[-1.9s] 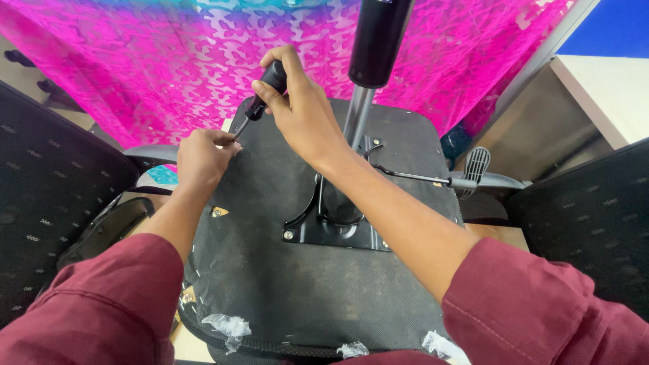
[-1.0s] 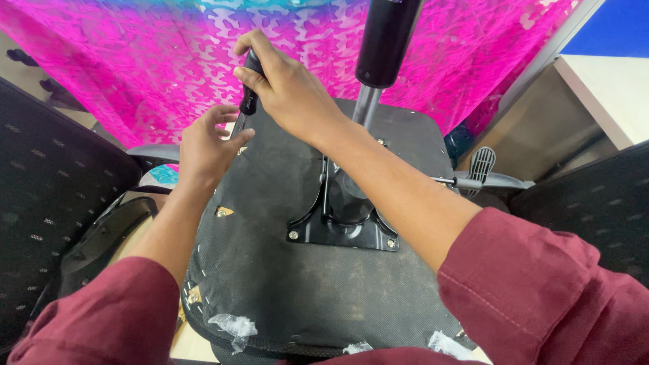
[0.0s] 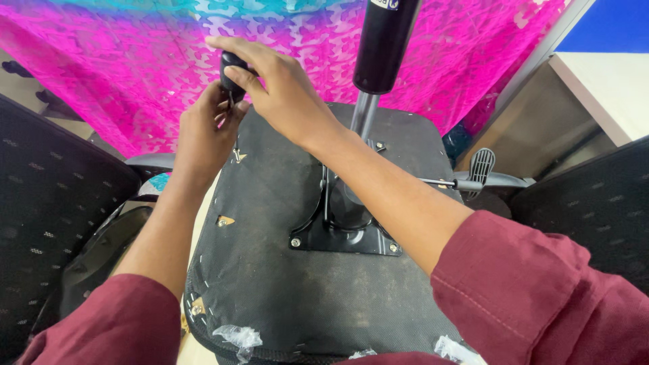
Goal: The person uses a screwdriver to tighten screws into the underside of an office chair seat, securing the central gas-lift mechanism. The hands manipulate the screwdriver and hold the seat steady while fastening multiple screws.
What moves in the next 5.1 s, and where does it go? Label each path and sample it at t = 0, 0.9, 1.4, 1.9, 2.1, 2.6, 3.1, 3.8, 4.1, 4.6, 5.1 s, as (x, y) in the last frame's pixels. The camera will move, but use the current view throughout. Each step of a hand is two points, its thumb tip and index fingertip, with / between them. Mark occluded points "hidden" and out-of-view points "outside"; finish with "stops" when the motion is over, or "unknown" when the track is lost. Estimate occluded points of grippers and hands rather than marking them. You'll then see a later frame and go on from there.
black-handled screwdriver: (234, 88) (236, 92) (238, 93) (240, 99) (235, 94) (237, 98) (234, 97) (235, 103) (235, 104) (237, 100) (240, 100)
left hand: (252, 102)/(233, 81) (248, 107)/(228, 90) (246, 106)/(233, 83) (251, 112)/(225, 86) (250, 105)/(232, 77) (250, 112)/(225, 88) (252, 107)/(224, 75) (246, 103)/(217, 78) (247, 104)/(218, 74) (248, 105)/(224, 79) (253, 108)/(227, 71)
right hand: (221, 71)/(211, 33) (223, 74)/(221, 51) (225, 72)/(215, 33) (224, 79)/(227, 58) (223, 75)/(209, 41) (227, 79)/(226, 58) (215, 73)/(200, 35) (218, 85)/(213, 56) (220, 83)/(210, 58) (228, 81)/(224, 51) (224, 78)/(211, 37)

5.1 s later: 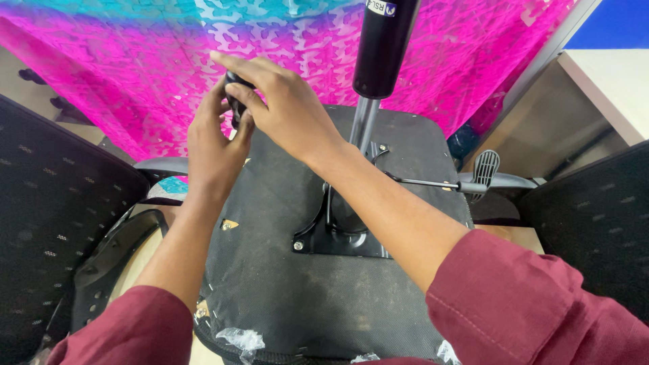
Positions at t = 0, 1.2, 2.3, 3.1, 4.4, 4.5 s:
left hand: (251, 114)/(224, 78) (253, 116)/(230, 90) (256, 117)/(227, 83) (254, 122)/(228, 95) (254, 117)/(227, 90) (252, 115)/(226, 90)
right hand: (220, 86)/(207, 46) (236, 97)/(227, 69) (229, 89)/(215, 45) (230, 98)/(229, 76) (226, 93)/(230, 75) (226, 86)/(226, 67)

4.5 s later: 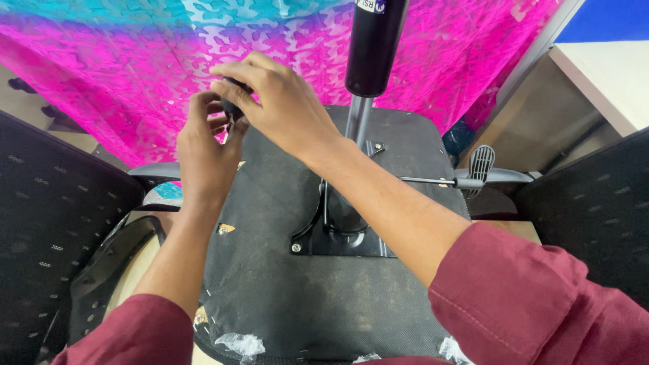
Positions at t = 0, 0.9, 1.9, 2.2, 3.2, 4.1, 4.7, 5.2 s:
right hand: (219, 91)/(219, 72) (220, 105)/(220, 82) (223, 108)/(218, 85) (219, 106)/(216, 86) (216, 105)/(210, 84) (217, 102)/(203, 76) (216, 101)/(200, 61) (223, 111)/(214, 89)

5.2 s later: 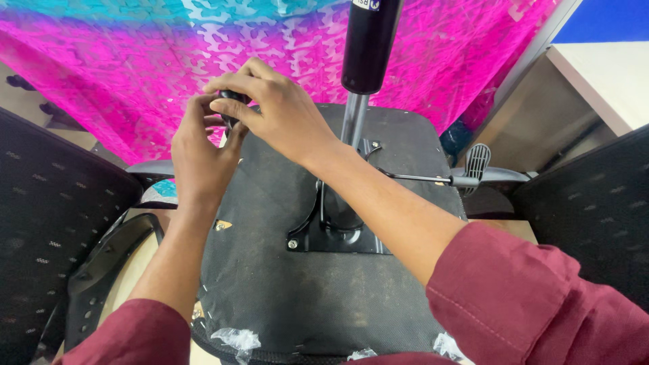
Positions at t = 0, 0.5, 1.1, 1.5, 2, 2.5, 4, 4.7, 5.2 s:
left hand: (246, 126)/(213, 94) (240, 117)/(220, 88) (243, 124)/(221, 100) (240, 127)/(223, 104) (245, 126)/(219, 99) (253, 129)/(218, 98) (241, 124)/(211, 96) (236, 124)/(206, 92) (238, 123)/(216, 99)
right hand: (222, 109)/(214, 87) (215, 97)/(192, 59) (217, 102)/(207, 81) (222, 104)/(210, 69) (216, 103)/(210, 80) (220, 102)/(222, 82) (216, 109)/(213, 82) (213, 115)/(208, 88) (215, 111)/(214, 85)

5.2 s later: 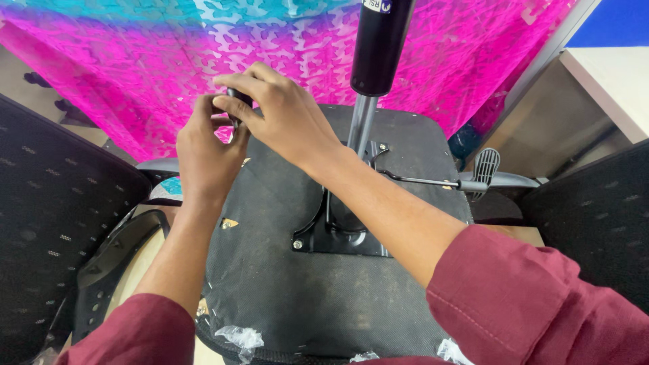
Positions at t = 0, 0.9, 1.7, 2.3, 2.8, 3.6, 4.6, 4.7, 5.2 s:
left hand: (245, 120)/(223, 96) (247, 121)/(214, 82) (244, 124)/(213, 94) (247, 118)/(215, 86) (250, 127)/(221, 102) (244, 129)/(218, 104) (247, 122)/(214, 90) (247, 124)/(216, 100) (242, 123)/(224, 100)
right hand: (223, 108)/(222, 82) (222, 104)/(207, 68) (227, 108)/(226, 88) (223, 101)/(207, 69) (229, 108)/(233, 86) (215, 110)/(216, 83) (216, 107)/(209, 79) (220, 109)/(221, 83) (220, 103)/(219, 73)

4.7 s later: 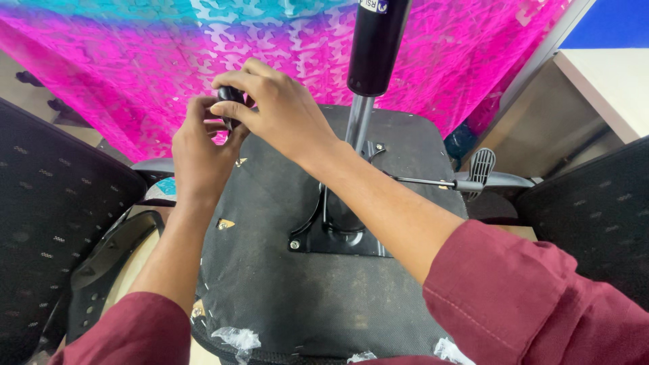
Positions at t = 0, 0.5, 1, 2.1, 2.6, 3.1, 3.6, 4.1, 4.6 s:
black-handled screwdriver: (231, 120) (238, 116) (227, 114) (236, 119) (229, 118) (231, 118) (238, 111) (240, 113) (250, 110)
left hand: (247, 124)/(216, 100) (242, 124)/(224, 101) (244, 121)/(223, 100) (246, 128)/(224, 112) (244, 126)/(220, 105) (257, 159)/(219, 128) (263, 183)/(251, 168) (279, 186)/(270, 168) (279, 185)/(269, 167)
right hand: (220, 109)/(221, 83) (220, 103)/(220, 74) (220, 105)/(197, 70) (220, 108)/(229, 85) (218, 110)/(220, 84) (221, 99)/(211, 80) (228, 88)/(232, 73) (221, 87)/(239, 76) (236, 78)/(271, 83)

